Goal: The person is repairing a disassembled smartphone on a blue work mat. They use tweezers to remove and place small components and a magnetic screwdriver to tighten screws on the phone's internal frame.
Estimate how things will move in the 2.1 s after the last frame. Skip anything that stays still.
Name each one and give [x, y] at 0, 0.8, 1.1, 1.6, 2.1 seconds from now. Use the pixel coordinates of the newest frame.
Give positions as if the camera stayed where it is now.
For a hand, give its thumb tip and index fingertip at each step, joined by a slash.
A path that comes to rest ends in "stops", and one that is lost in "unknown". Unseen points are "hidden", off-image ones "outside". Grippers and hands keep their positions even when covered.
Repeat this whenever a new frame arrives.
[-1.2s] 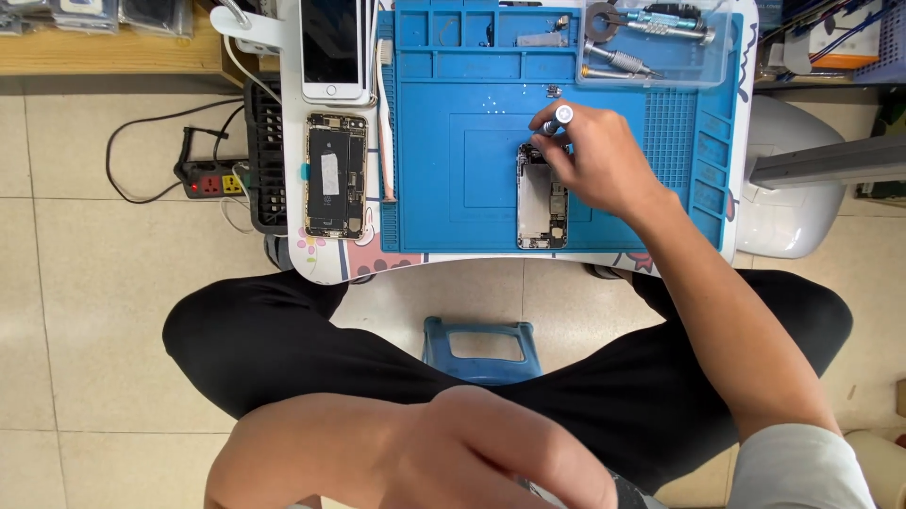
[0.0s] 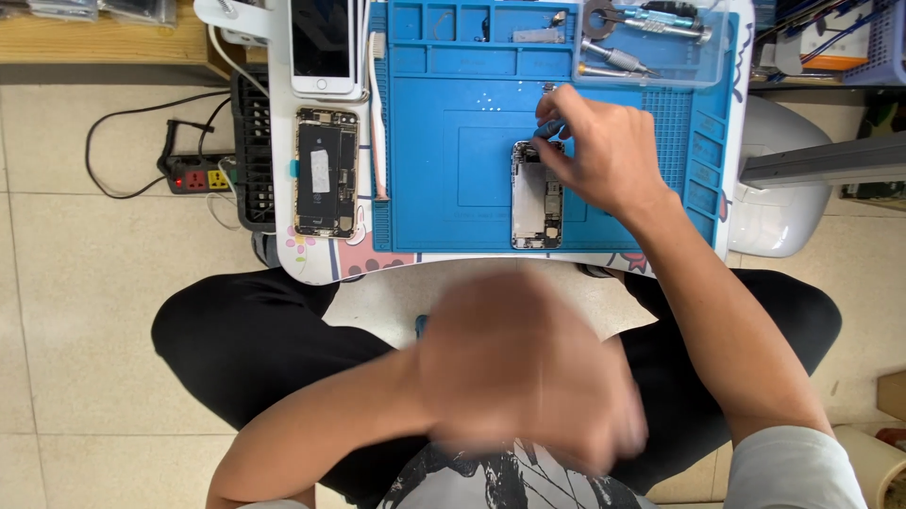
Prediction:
left hand: [590, 434]/[613, 459] [523, 217]/[522, 164] stops
right hand: [541, 138]/[547, 117] [543, 117]/[536, 110] [539, 122]/[537, 116] [546, 116]/[535, 101] [538, 115]/[543, 108]

